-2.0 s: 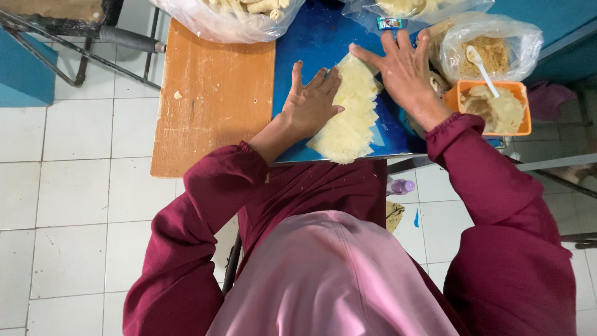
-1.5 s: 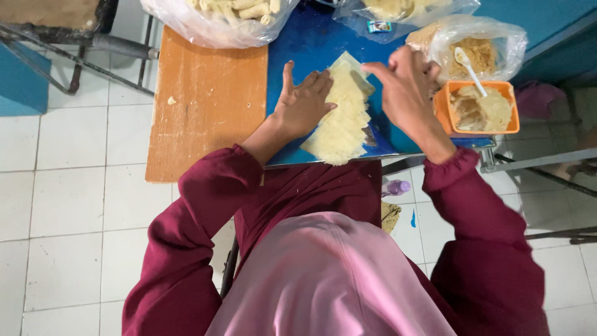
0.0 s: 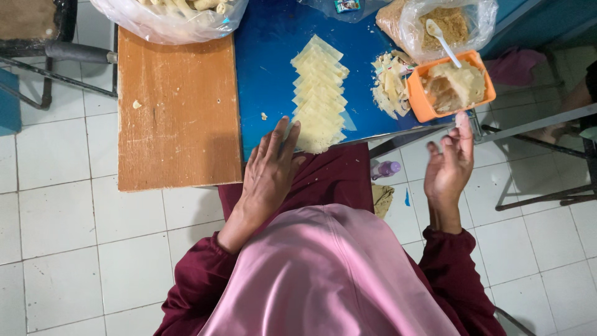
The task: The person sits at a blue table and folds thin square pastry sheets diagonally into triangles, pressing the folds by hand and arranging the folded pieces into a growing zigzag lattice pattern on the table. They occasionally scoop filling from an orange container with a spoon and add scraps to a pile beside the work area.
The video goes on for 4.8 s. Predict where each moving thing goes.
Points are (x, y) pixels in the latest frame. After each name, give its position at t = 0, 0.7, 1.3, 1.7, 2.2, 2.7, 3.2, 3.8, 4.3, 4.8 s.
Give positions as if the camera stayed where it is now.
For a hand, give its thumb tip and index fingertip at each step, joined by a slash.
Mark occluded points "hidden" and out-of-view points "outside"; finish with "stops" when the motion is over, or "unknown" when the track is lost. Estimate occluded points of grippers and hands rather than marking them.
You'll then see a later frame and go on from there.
white plastic spoon: (442, 40) (442, 40) (440, 39) (444, 43) (452, 44) (366, 114) (329, 139) (392, 95) (440, 46) (440, 46)
left hand: (302, 158)/(295, 124) (298, 157)/(290, 123) (294, 143)/(285, 131) (294, 143)/(291, 136) (291, 142)/(292, 133) (296, 144)/(293, 122) (302, 139)/(295, 116) (308, 158)/(308, 132) (307, 148)/(308, 133) (308, 149)/(307, 136)
right hand: (444, 140)/(467, 113) (462, 145)/(478, 114) (449, 58)/(461, 42) (460, 56)/(458, 47) (470, 59)/(465, 44) (389, 126)/(381, 115) (356, 147)/(347, 140) (418, 116)/(419, 116) (420, 84)/(411, 72) (332, 157)/(336, 140)

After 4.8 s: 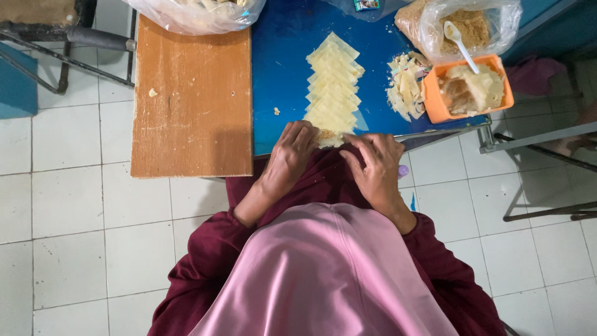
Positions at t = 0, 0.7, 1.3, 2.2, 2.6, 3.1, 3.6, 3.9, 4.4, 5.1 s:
white plastic spoon: (460, 44) (460, 44) (460, 44) (460, 44) (460, 44) (460, 44) (462, 42) (463, 38) (467, 43) (354, 124)
thin pastry sheet: (329, 135) (326, 129) (322, 134) (322, 124) (319, 112) (284, 4) hidden hidden hidden hidden
left hand: (316, 145)/(316, 132) (309, 134)/(314, 131) (320, 135)/(319, 132) (322, 128)/(321, 122) (323, 151)/(325, 132) (323, 149)/(325, 128) (320, 141)/(311, 131) (318, 139)/(310, 134) stops
right hand: (340, 154)/(345, 137) (335, 130)/(335, 125) (326, 137)/(331, 132) (336, 129)/(330, 122) (341, 118)/(326, 102) (324, 12)/outside (478, 34)/(476, 37) (476, 38)/(476, 39) (474, 39)/(471, 34) (371, 125)/(368, 121)

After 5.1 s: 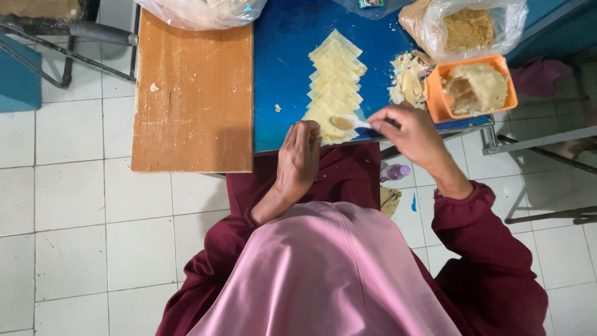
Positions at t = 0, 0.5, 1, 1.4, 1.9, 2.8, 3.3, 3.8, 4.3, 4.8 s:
white plastic spoon: (357, 123) (350, 132) (351, 132) (492, 40) stops
thin pastry sheet: (330, 127) (330, 127) (330, 127) (330, 127) (330, 127) (338, 132) (333, 130) (332, 127) (331, 121) (326, 107)
left hand: (316, 136)/(314, 130) (325, 131)/(317, 117) (330, 149)/(324, 127) (329, 144)/(327, 124) (327, 138)/(326, 123) (328, 134)/(331, 131) (335, 133)/(330, 128) (330, 131)/(331, 125) (328, 134)/(327, 119) (327, 149)/(333, 127)
right hand: (374, 124)/(372, 120) (373, 137)/(364, 132) (372, 135)/(366, 132) (512, 50)/(509, 51) (357, 151)/(360, 140) (343, 130)/(347, 128) (337, 133)/(341, 127) (336, 129)/(340, 124) (349, 128)/(339, 114) (337, 114)/(330, 88)

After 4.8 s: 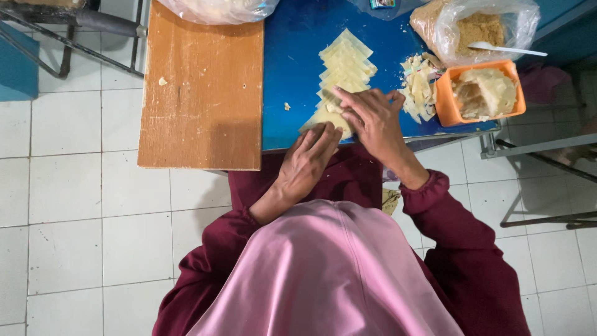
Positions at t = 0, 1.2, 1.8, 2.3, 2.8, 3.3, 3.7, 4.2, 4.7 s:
white plastic spoon: (502, 49) (494, 46) (478, 38) (423, 87) (346, 127) (352, 129) (497, 28) (489, 46) (489, 46)
left hand: (331, 150)/(339, 128) (309, 133)/(303, 117) (308, 130)/(306, 124) (309, 135)/(307, 117) (310, 136)/(307, 113) (317, 134)/(317, 113) (317, 135)/(319, 118) (316, 135)/(328, 117) (313, 140)/(332, 119)
right hand: (342, 115)/(337, 89) (507, 48)/(506, 43) (485, 33)/(477, 28) (433, 92)/(430, 83) (353, 134)/(352, 128) (365, 139)/(365, 134) (508, 41)/(509, 35) (349, 138)/(350, 128) (347, 135)/(349, 122)

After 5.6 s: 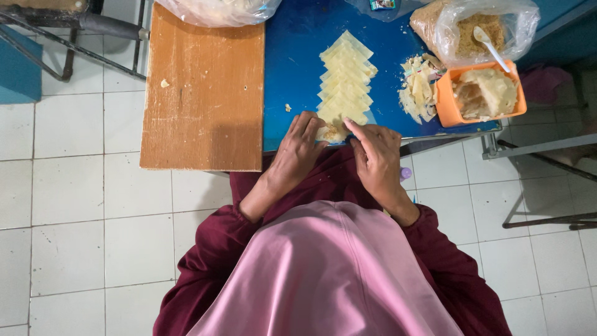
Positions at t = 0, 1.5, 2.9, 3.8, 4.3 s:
thin pastry sheet: (333, 131) (327, 129) (324, 106) hidden hidden
left hand: (326, 144)/(324, 124) (318, 125)/(322, 121) (326, 148)/(328, 128) (328, 143)/(327, 129) (320, 129)/(316, 124)
right hand: (353, 140)/(348, 120) (331, 131)/(331, 122) (340, 105)/(317, 83) (502, 11)/(496, 10) (499, 35)/(494, 36)

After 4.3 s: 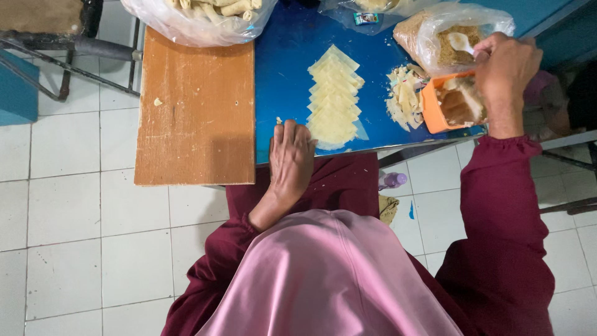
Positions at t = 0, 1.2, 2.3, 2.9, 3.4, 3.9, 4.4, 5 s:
white plastic spoon: (470, 49) (342, 131) (451, 55) stops
left hand: (312, 141)/(307, 136) (315, 138)/(311, 131) (330, 151)/(331, 125) (334, 150)/(337, 129) (331, 156)/(330, 129) (318, 141)/(322, 137) (325, 143)/(324, 136) (320, 127)/(318, 127)
right hand: (480, 45)/(476, 46) (355, 135)/(357, 133) (380, 118)/(372, 115) (349, 140)/(348, 134) (337, 144)/(339, 136) (336, 131)/(337, 127) (329, 138)/(333, 131) (338, 134)/(331, 126)

